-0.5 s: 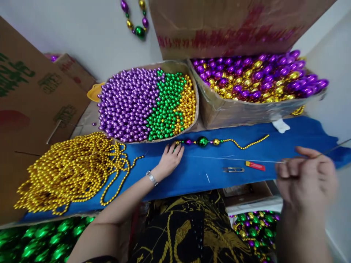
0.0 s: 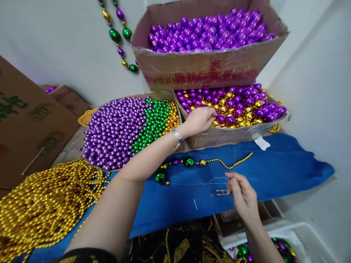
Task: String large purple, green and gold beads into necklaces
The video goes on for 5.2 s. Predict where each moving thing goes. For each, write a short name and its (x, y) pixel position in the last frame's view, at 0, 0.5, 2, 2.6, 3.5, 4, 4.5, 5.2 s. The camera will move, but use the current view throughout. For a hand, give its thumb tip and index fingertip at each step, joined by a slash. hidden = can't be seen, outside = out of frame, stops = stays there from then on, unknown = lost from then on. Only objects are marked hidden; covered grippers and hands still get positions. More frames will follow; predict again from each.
long threading needle: (234, 161) (227, 156) (186, 169) (187, 173) (180, 163) (177, 165) (191, 159) (200, 157)
large purple bead: hidden hidden (171, 152) (176, 166) (188, 172) (185, 173) (198, 169) (206, 167)
small green bead: hidden hidden hidden hidden hidden (162, 155) (194, 162) (202, 161)
left hand: (212, 119)/(214, 119) (213, 117)/(219, 115) (169, 151)/(168, 150) (175, 168)/(177, 159) (157, 148)/(158, 146) (159, 154)/(164, 151) (196, 123)/(199, 120) (207, 120)/(211, 118)
right hand: (231, 180)/(226, 175) (229, 177)/(223, 170) (196, 184)/(192, 178) (192, 182)/(188, 177) (193, 182)/(190, 178) (191, 182)/(188, 179) (202, 176)/(198, 175) (210, 176)/(205, 175)

